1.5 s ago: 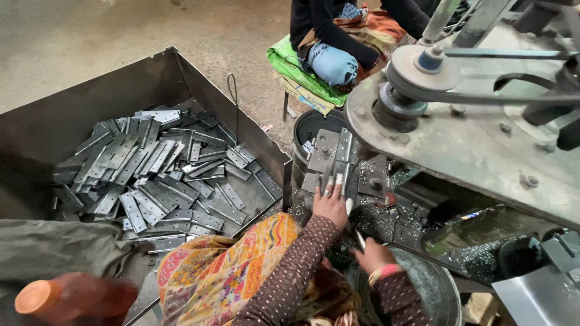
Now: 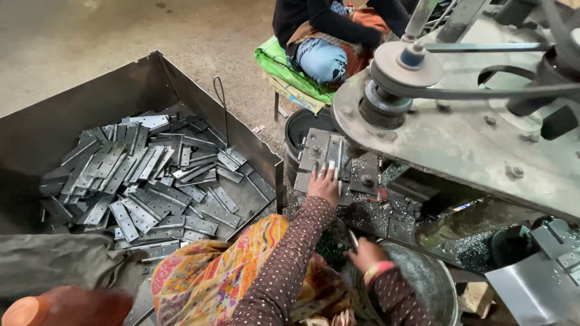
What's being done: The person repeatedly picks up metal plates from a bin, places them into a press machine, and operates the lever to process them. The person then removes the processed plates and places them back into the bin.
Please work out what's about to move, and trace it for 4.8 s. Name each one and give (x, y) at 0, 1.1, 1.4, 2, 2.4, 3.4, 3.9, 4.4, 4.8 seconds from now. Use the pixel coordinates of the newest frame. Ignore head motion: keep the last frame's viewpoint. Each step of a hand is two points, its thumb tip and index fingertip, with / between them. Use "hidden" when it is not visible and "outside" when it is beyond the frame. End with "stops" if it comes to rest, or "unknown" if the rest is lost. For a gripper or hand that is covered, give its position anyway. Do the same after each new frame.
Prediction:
metal press lever: (353, 238) (354, 238) (359, 240) (354, 240) (344, 253) (342, 254) (346, 257) (363, 241) (364, 240)
steel hinge plate: (334, 158) (334, 174) (350, 202) (331, 177) (335, 180) (332, 163) (329, 154) (342, 151) (342, 151)
left hand: (336, 187)/(334, 179) (335, 211)/(335, 197) (335, 207)/(338, 198) (325, 200)/(320, 188) (329, 202)/(327, 194) (339, 191)/(333, 183) (331, 180)/(328, 175) (228, 207)/(242, 195) (231, 206)/(234, 204)
right hand: (346, 255)/(361, 250) (358, 231)/(371, 226) (364, 229)/(378, 223) (357, 234)/(368, 228) (341, 270)/(353, 258) (338, 272)/(349, 270) (344, 270)/(352, 270) (358, 257)/(376, 255) (358, 256)/(375, 252)

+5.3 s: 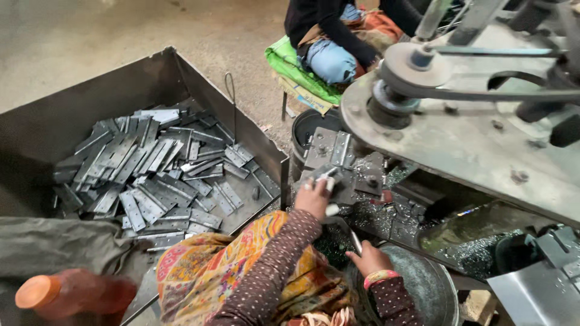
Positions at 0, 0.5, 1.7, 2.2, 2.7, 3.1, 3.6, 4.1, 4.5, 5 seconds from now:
metal press lever: (355, 242) (352, 247) (350, 259) (352, 251) (351, 250) (346, 259) (361, 239) (363, 244) (357, 249) (356, 244)
steel hinge plate: (326, 177) (341, 180) (344, 168) (343, 155) (341, 153) (339, 154) (344, 201) (336, 181) (342, 180) (340, 168)
left hand: (323, 196)/(324, 188) (340, 201)/(336, 196) (344, 196)/(339, 187) (347, 190)/(342, 177) (341, 177)/(338, 171) (339, 171)/(337, 168) (337, 220)/(339, 210) (343, 202)/(342, 190) (343, 202)/(340, 193) (342, 190)/(338, 181)
right hand: (348, 255)/(364, 253) (346, 263)/(359, 263) (344, 269)/(354, 269) (345, 265)/(359, 260) (345, 265)/(360, 262) (342, 269)/(352, 266) (361, 228)/(378, 219) (370, 233)/(382, 225) (348, 257)/(368, 244) (347, 262)/(361, 254)

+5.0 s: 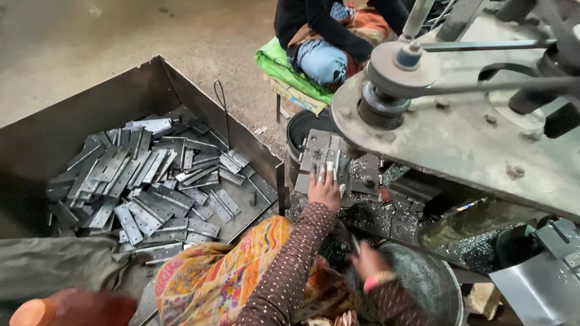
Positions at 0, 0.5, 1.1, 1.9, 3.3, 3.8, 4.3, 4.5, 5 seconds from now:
metal press lever: (353, 242) (351, 243) (347, 250) (354, 235) hidden hidden (357, 237) (356, 241) (350, 254)
steel hinge plate: (333, 168) (336, 165) (336, 163) (334, 151) (341, 151) stops
steel hinge plate: hidden hidden hidden hidden hidden (177, 209) (310, 175) (335, 188) (338, 175)
left hand: (336, 189)/(331, 180) (336, 191)/(333, 186) (334, 192)/(332, 187) (336, 187)/(332, 179) (221, 170)/(221, 169) (181, 213)/(181, 211) (298, 187)/(296, 178) (337, 210)/(330, 200) (338, 198)/(335, 190)
right hand: (346, 261)/(359, 251) (346, 262)/(360, 256) (344, 267)/(356, 264) (349, 250)/(364, 247) unknown

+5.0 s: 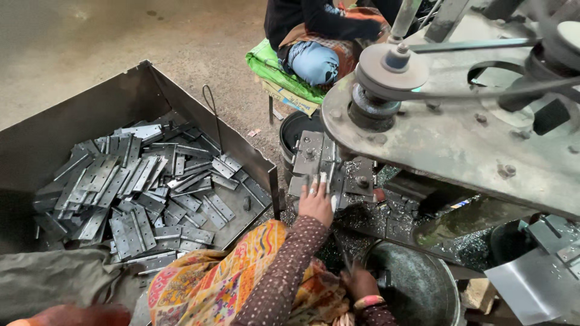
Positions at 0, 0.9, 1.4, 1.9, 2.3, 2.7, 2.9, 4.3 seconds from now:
metal press lever: (344, 256) (349, 245) (347, 248) (348, 239) (350, 244) (349, 240) (351, 242) (346, 252)
steel hinge plate: (329, 178) (331, 163) (329, 159) (330, 184) (334, 208) (321, 183) (332, 186) (330, 164)
left hand: (329, 201)/(327, 193) (336, 191)/(331, 183) (327, 183)/(326, 177) (332, 209)/(330, 202) (336, 210)/(335, 202) (324, 198)/(316, 191) (329, 207)/(326, 197) (329, 195)/(327, 185)
right hand: (341, 270)/(351, 263) (344, 260)/(357, 254) (343, 265)/(357, 260) (349, 245)/(362, 238) (353, 240)/(370, 229) (351, 246)/(364, 234) (349, 250)/(360, 239) (340, 270)/(352, 267)

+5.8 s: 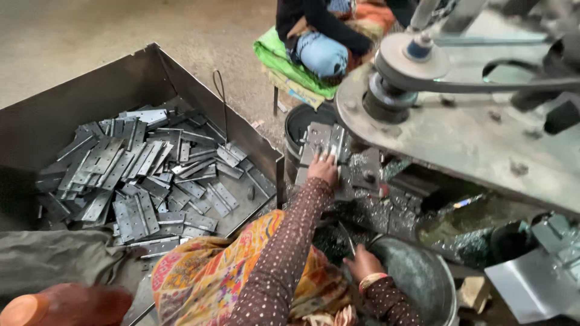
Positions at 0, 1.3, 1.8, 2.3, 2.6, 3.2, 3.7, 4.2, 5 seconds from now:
metal press lever: (349, 241) hidden (355, 238) (355, 236) (354, 238) (354, 236) (356, 236) (353, 241) (346, 254)
steel hinge plate: hidden (144, 208) (185, 192) (338, 180) (339, 190) (342, 174) (341, 166) (339, 161) (337, 150)
left hand: (333, 177)/(330, 172) (159, 206)/(155, 207) (188, 198)/(182, 192) (344, 209)/(334, 194) (342, 219)/(336, 209) (342, 203)/(338, 196) (340, 189)/(336, 183) (340, 188)/(339, 181) (340, 175)/(338, 169)

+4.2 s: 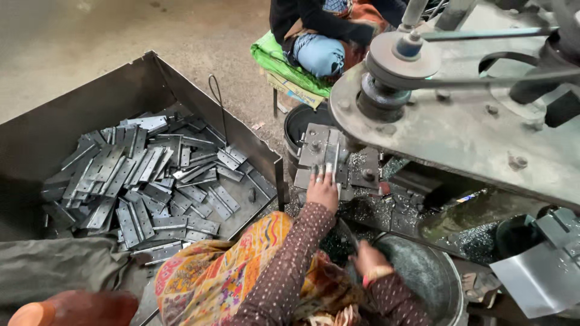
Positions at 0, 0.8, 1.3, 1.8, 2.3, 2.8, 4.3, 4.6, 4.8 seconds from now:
metal press lever: (352, 239) (345, 252) (359, 238) (358, 241) (354, 240) stops
steel hinge plate: (333, 159) (331, 148) (336, 192) (324, 180) (334, 174) (333, 164) (334, 147) stops
left hand: (335, 186)/(334, 179) (335, 174)/(332, 168) (334, 213)/(335, 199) (341, 193)/(338, 181) (334, 193)/(331, 187) (336, 189)/(329, 181) (335, 167)/(333, 161) stops
right hand: (351, 255)/(363, 250) (344, 262)/(353, 257) (364, 225)/(380, 218) (367, 229)/(381, 222) (354, 242)/(368, 235) (346, 254)/(360, 248) stops

